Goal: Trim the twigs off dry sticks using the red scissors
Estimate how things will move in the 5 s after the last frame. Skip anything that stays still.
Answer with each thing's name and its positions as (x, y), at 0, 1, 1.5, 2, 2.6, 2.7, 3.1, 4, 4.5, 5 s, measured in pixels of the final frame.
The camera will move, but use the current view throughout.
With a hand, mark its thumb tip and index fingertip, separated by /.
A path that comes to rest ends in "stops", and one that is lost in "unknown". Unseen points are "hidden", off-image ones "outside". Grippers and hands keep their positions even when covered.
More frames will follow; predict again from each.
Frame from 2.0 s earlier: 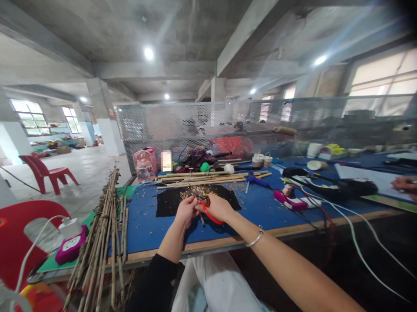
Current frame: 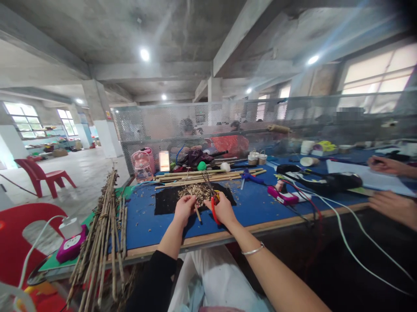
red-handled scissors: (213, 199) (204, 207) (204, 206) (204, 207) (204, 204) (204, 204) (203, 203) (205, 205) (209, 203) (209, 206)
right hand: (206, 200)/(211, 195) (198, 209)/(204, 203) (198, 208)/(204, 202) (197, 210)/(205, 203) (198, 209)/(206, 200) (198, 208)/(206, 199) (197, 207)/(206, 199) (199, 207)/(208, 206) (204, 203)/(211, 202) (204, 206)/(211, 203)

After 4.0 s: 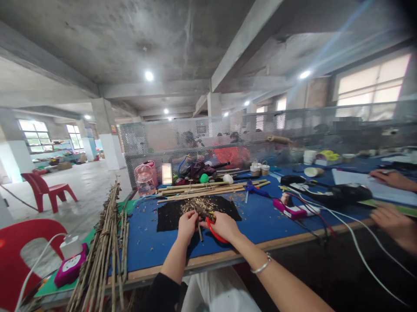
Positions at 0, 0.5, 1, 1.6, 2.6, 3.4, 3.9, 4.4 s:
right hand: (203, 223)/(211, 221) (208, 219)/(215, 218) (207, 222)/(215, 219) (211, 218)/(218, 218) (208, 221)/(216, 219) (203, 225)/(210, 217) (199, 222)/(209, 214) (196, 219)/(206, 216)

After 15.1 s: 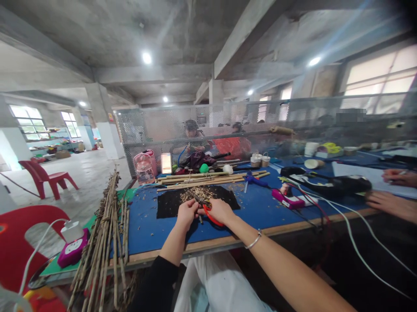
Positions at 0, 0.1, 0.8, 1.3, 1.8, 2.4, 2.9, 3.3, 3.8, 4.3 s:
right hand: (199, 211)/(209, 209) (200, 210)/(210, 208) (200, 212)/(206, 198) (201, 211)/(208, 204) (199, 212)/(208, 204) (199, 212)/(207, 204) (199, 214)/(205, 202) (200, 212)/(208, 206) (199, 213)/(207, 204) (200, 211)/(209, 209)

